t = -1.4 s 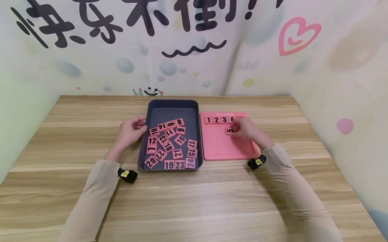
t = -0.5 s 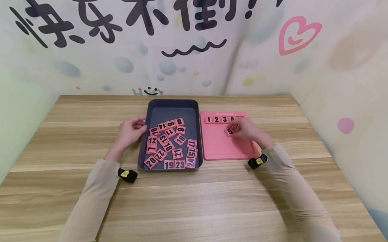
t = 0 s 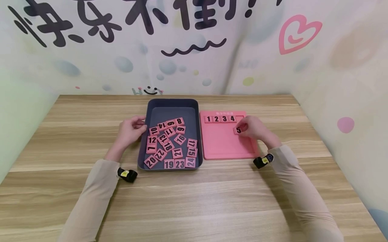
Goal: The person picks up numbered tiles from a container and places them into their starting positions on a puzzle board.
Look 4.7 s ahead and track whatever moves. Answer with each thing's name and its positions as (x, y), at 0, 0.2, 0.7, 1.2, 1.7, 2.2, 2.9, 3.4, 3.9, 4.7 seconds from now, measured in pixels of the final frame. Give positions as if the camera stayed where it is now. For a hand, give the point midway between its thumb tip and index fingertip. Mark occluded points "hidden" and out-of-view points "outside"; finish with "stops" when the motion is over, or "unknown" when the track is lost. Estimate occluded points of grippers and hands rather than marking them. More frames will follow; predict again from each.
pink number 5 tile: (238, 130) (240, 129) (243, 125) (241, 121) stops
right hand: (238, 132) (240, 130) (242, 126) (242, 121) (242, 120) (225, 113) (185, 115) (179, 123) (178, 122) (179, 129)

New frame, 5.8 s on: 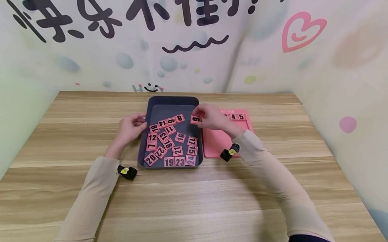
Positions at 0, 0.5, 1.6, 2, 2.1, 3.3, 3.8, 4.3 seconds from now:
pink number 6 tile: (196, 120) (215, 125) (217, 131) (216, 127) (214, 127) (210, 123) stops
right hand: (195, 120) (214, 125) (215, 131) (215, 129) (214, 128) (213, 128) (213, 127) (199, 116)

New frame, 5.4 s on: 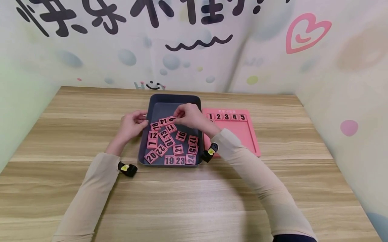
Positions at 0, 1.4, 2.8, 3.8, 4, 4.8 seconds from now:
pink number 7 tile: (152, 143) (151, 143) (159, 133) (217, 122) (222, 124) (221, 125)
right hand: (173, 120) (151, 142) (160, 135) (218, 125) (222, 126) (222, 130)

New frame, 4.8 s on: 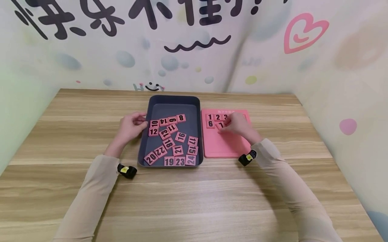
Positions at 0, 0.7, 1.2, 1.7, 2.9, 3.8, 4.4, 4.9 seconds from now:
pink number 8 tile: (181, 118) (181, 118) (181, 118) (181, 118) (181, 118) (191, 111) (221, 122) (230, 130)
right hand: (222, 130) (222, 128) (207, 113) (180, 109) (179, 118) (190, 112) (220, 123) (228, 132)

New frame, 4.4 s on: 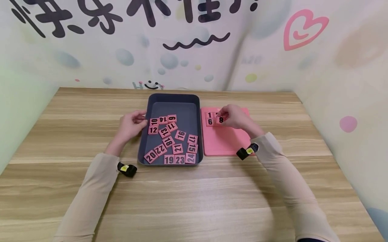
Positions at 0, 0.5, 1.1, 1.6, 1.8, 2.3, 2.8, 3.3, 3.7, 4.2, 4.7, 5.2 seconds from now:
pink number 8 tile: (221, 120) (229, 128) (231, 130) (230, 126) (229, 126) (226, 122) stops
right hand: (219, 121) (228, 130) (230, 131) (230, 130) (231, 131) (230, 128) (228, 123) (195, 108) (176, 109) (171, 112) (171, 116) (171, 118)

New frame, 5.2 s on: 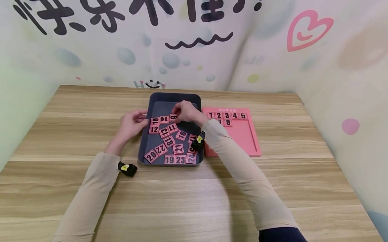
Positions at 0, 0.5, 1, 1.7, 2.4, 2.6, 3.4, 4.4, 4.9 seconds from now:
pink number 9 tile: (173, 118) (176, 114) (202, 110) (236, 120) (238, 125) (238, 124) stops
right hand: (172, 117) (175, 114) (199, 110) (233, 122) (237, 126) (237, 126) (238, 121) (181, 106) (163, 109)

